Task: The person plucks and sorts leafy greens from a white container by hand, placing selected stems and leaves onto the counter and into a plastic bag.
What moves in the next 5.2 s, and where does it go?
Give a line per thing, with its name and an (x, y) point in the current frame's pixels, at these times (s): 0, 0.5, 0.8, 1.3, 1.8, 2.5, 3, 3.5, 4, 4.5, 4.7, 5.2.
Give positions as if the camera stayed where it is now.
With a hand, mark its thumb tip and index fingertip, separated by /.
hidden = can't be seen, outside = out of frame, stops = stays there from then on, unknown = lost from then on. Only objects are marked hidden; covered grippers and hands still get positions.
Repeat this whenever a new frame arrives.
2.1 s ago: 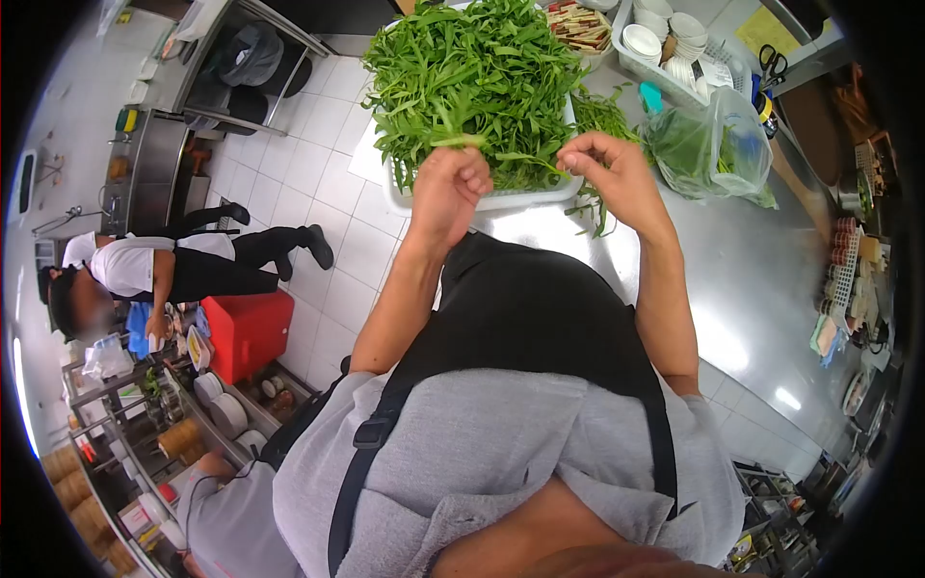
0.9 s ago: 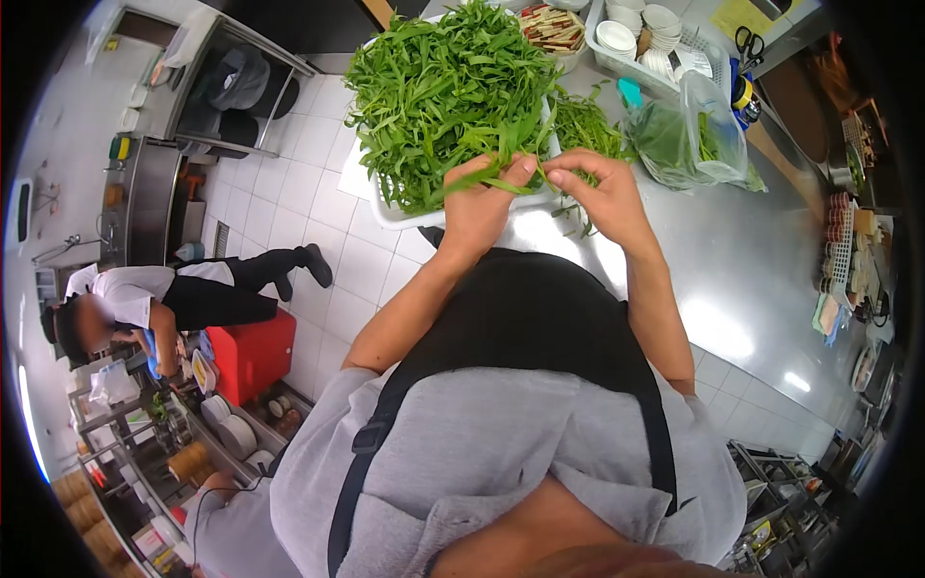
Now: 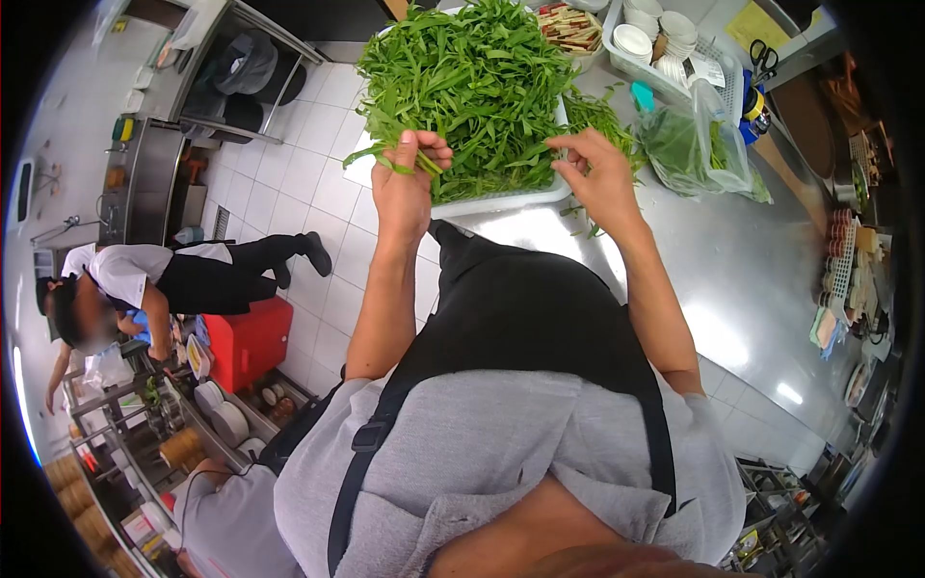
bunch of leafy green stems: (406, 153) (409, 147) (415, 144) (455, 142) (463, 142) (466, 138) (464, 141) (463, 126) (513, 118) (618, 112) (750, 158) (711, 135)
left hand: (405, 131)/(431, 134) (433, 138)/(439, 150) (443, 136)/(441, 155) (488, 139)/(499, 145) (521, 150)/(505, 129) (501, 134)/(509, 132) (505, 142)/(500, 139) (501, 127)/(493, 129) (538, 127)/(553, 129) (636, 128)/(646, 109) (690, 129)/(696, 88) (697, 98)/(689, 94)
right hand: (560, 165)/(554, 149) (568, 164)/(563, 152) (552, 158)/(548, 150) (570, 89)/(563, 76) (534, 87)/(531, 72) (526, 140)/(520, 136) (528, 148)/(530, 139) (556, 129)/(556, 126) (556, 142)/(552, 126) (626, 147)/(623, 125) (724, 160)/(720, 147) (722, 166)/(720, 163)

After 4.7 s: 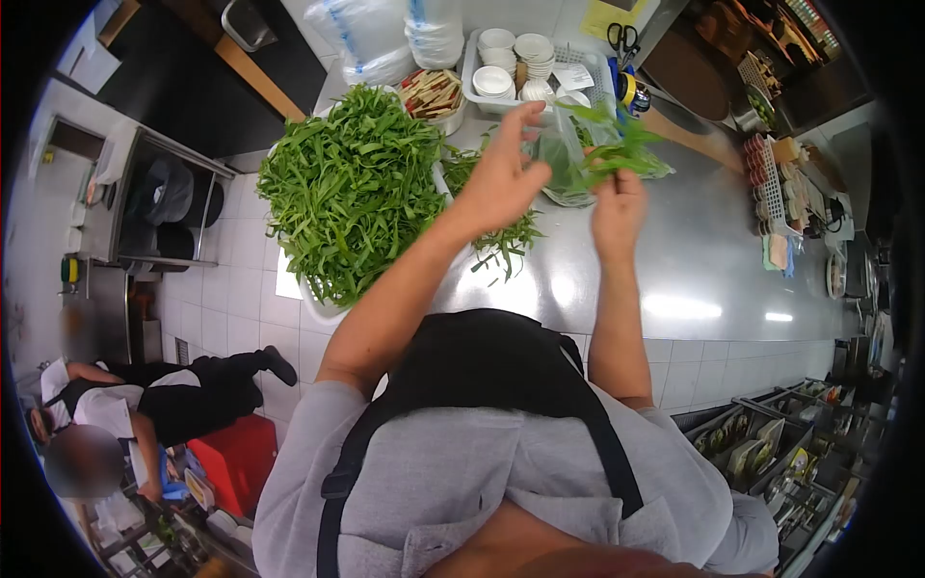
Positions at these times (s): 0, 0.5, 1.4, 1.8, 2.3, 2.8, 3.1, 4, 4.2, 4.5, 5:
bunch of leafy green stems: (619, 152) (587, 141) hidden hidden hidden hidden hidden hidden hidden hidden hidden
bunch of leafy green stems: hidden hidden hidden hidden hidden hidden (377, 185) (360, 212) (379, 218) (379, 229) (280, 264)
left hand: (544, 158)/(542, 114) (555, 117)/(549, 115) (364, 174)/(365, 159) (384, 267)/(386, 259) (379, 225)/(372, 218) (357, 216)/(348, 208) (330, 232)/(299, 216) (365, 209)/(376, 200) (392, 224)/(399, 210) (400, 233)/(399, 222) (279, 259)/(287, 259)
right hand: (593, 167)/(586, 156) (607, 165)/(605, 163) (575, 191)/(571, 176) (431, 204)/(428, 191) (396, 183)/(394, 162) (393, 213)/(395, 211) (413, 187)/(414, 187) (477, 191)/(476, 184) (452, 207)/(445, 201) (430, 216)/(428, 217) (493, 200)/(491, 184)

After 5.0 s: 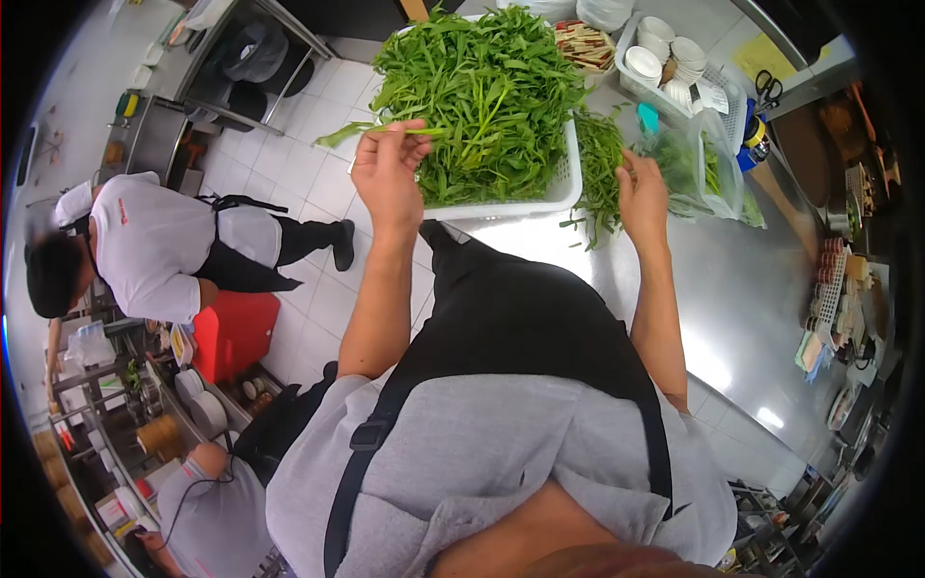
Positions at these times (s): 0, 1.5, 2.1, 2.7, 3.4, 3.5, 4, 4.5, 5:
bunch of leafy green stems: (390, 131) (477, 115) (481, 123) (453, 122) (456, 151) (438, 152) (399, 169) (396, 185) (356, 143)
left hand: (392, 125)/(400, 129) (482, 126)/(483, 127) (476, 127)/(485, 117) (441, 129)/(449, 119) (472, 155)/(469, 136) (454, 148)/(455, 136) (414, 162)/(412, 179) (424, 155)/(428, 169) (364, 132)/(371, 136)
right hand: (618, 167)/(621, 152) (501, 116)/(499, 112) (500, 144)/(502, 133) (544, 133)/(543, 128) (510, 137)/(510, 132) (497, 142)/(499, 136) (445, 166)/(444, 159) (475, 153)/(466, 148) (621, 177)/(624, 155)

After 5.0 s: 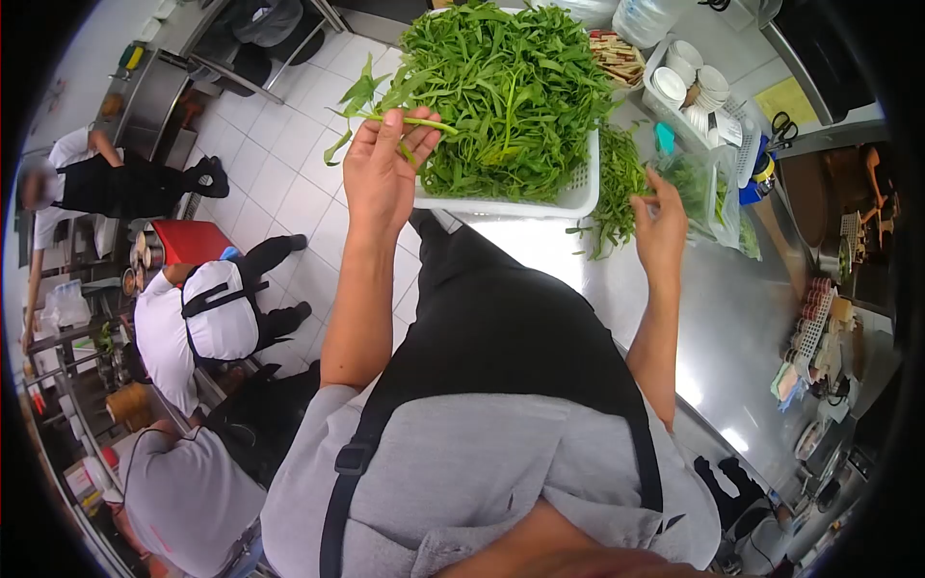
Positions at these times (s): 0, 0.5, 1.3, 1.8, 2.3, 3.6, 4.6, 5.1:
bunch of leafy green stems: (382, 121) (466, 130) (500, 109) (390, 114) (444, 131) (462, 89) (503, 139) (532, 134)
left hand: (392, 112)/(399, 117) (470, 122)/(482, 126) (533, 125)/(534, 123) (395, 114)/(404, 113) (455, 136)/(467, 134) (480, 100)/(480, 100) (514, 124)/(533, 113) (533, 124)/(557, 107)
right hand: (640, 196)/(646, 175) (530, 110)/(534, 117) (556, 132)/(543, 136) (645, 152)/(645, 143) (531, 83)/(540, 93) (578, 141)/(577, 132) (587, 121)/(574, 117) (563, 171)/(562, 160)

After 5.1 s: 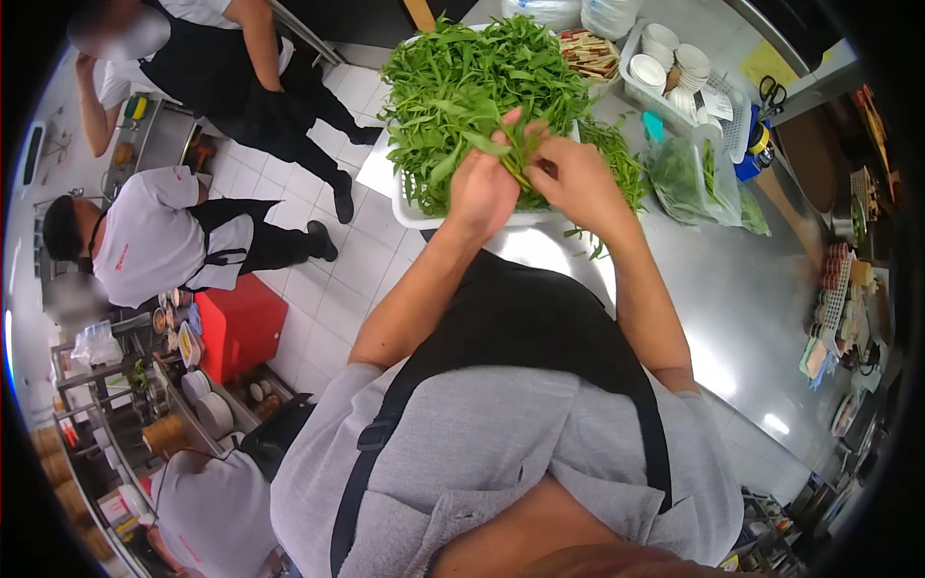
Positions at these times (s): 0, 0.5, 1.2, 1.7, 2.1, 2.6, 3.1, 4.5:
bunch of leafy green stems: (499, 142) (750, 160) (772, 144) (720, 137) (704, 160) (715, 177) stops
left hand: (499, 132)/(521, 112) (690, 149)/(705, 124) (707, 128)/(702, 119) (691, 143)/(691, 117) (694, 165)/(714, 116) (695, 164)/(732, 125) (526, 135)/(533, 107) (514, 177)/(519, 168)
right hand: (535, 170)/(535, 161) (726, 169)/(721, 160) (750, 153)/(747, 145) (717, 163)/(716, 151) (720, 184)/(720, 178) (749, 199)/(754, 175) (645, 265)/(642, 246) (551, 156)/(552, 151)

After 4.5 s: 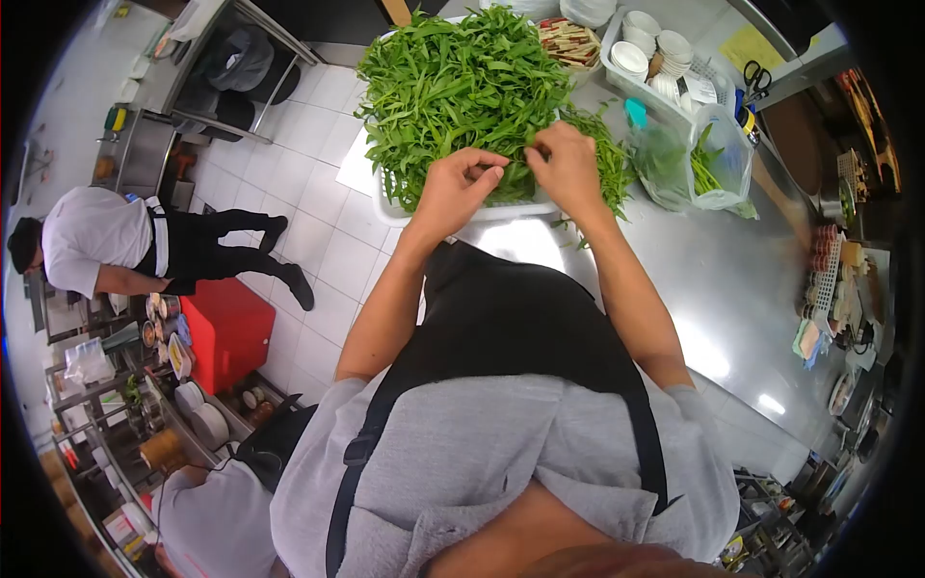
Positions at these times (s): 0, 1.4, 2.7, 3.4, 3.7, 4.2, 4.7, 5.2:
bunch of leafy green stems: hidden (508, 149) (410, 145) (496, 152) (445, 147) (356, 136) (431, 145) (451, 146)
left hand: (497, 173)/(501, 163) (537, 164)/(542, 148) (438, 149)/(427, 142) (527, 177)/(522, 168) (467, 149)/(470, 144) (369, 143)/(384, 128) (470, 162)/(465, 166) (502, 153)/(497, 148)
right hand: (534, 149)/(535, 144) (546, 164)/(536, 151) (522, 181)/(526, 177) (538, 139)/(535, 136) (556, 134)/(552, 132) (491, 178)/(495, 176) (540, 136)/(535, 140) (537, 132)/(528, 133)

